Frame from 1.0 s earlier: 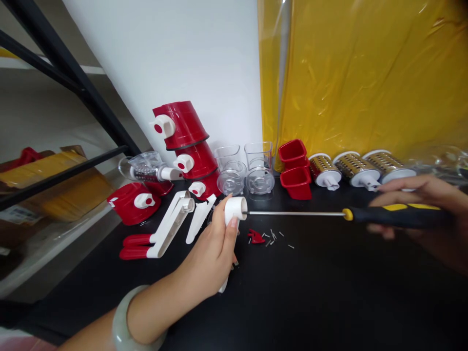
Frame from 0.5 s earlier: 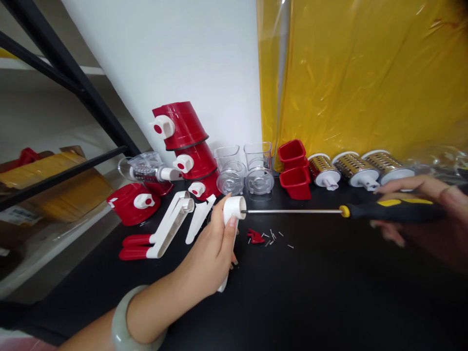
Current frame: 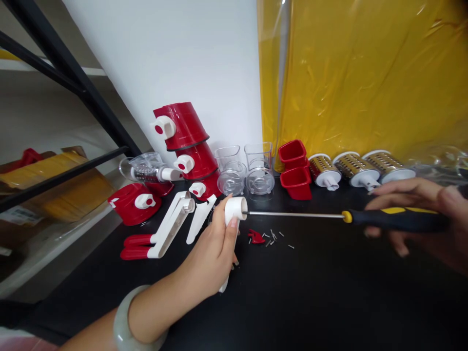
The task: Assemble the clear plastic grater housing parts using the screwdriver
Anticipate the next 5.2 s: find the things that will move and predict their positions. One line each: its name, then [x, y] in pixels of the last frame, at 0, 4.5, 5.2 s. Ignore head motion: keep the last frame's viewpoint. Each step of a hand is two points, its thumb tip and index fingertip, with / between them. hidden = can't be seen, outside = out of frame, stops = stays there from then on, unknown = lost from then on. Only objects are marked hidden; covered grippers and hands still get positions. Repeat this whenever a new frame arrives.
black and yellow screwdriver: [347, 216] [347, 212] [350, 206]
right hand: [428, 192]/[376, 195] [388, 217]/[385, 187] [395, 217]/[390, 178]

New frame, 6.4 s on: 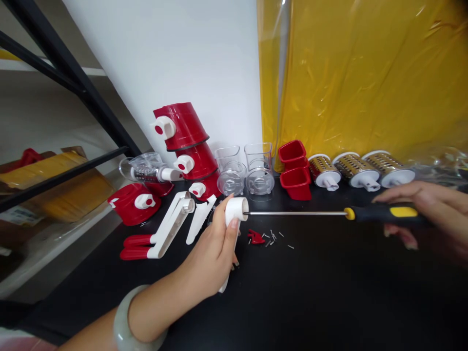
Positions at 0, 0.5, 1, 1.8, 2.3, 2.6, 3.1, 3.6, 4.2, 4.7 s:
black and yellow screwdriver: hidden [354, 203] [327, 210] [326, 247] stops
white crank handle with red grip: [235, 212] [237, 213] [249, 224] [238, 209] [239, 213] [240, 214] [232, 225] [240, 226] [256, 240] [255, 258]
small metal screw: hidden hidden hidden [253, 213] [260, 223] [264, 229] [269, 237] hidden hidden hidden
left hand: [235, 220]/[230, 199] [236, 222]/[235, 197] [246, 236]/[262, 211] [236, 224]/[231, 187] [237, 225]/[235, 189] [238, 224]/[237, 191] [232, 217]/[228, 190] [242, 250]/[228, 194] [254, 258]/[252, 209] [236, 257]/[247, 225]

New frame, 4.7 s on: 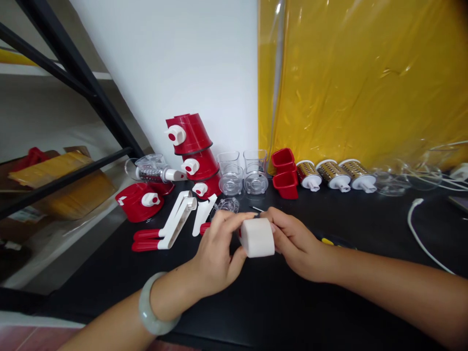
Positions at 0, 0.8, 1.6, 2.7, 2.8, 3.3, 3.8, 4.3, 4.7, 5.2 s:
white crank handle with red grip: [257, 238] [228, 213] [203, 202] [206, 190] [223, 195] [253, 227] [253, 235] [252, 234] [251, 221] [253, 213]
white tapered crank cover: hidden [279, 193] [235, 215] hidden hidden [202, 212] stops
left hand: [241, 241]/[251, 215] [216, 203]/[228, 190] [220, 228]/[212, 233] [202, 204]/[202, 201] [221, 211]/[220, 204] [261, 241]/[262, 202] [259, 247]/[264, 210] [259, 250]/[264, 215] [253, 238]/[256, 208] [250, 226]/[253, 202]
right hand: [265, 226]/[267, 243] [297, 179]/[300, 199] [270, 195]/[265, 202] [271, 211]/[270, 213] [271, 209]/[268, 207] [264, 225]/[258, 227] [259, 235]/[266, 238] [259, 238]/[266, 240] [261, 232]/[267, 234] [267, 213]/[264, 197]

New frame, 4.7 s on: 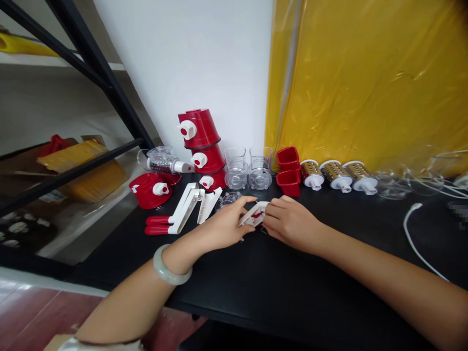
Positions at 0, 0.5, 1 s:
left hand: [254, 229]/[258, 203] [252, 218]/[256, 197] [262, 223]/[268, 209]
right hand: [262, 224]/[267, 227] [268, 207]/[267, 192] [264, 216]/[264, 205]

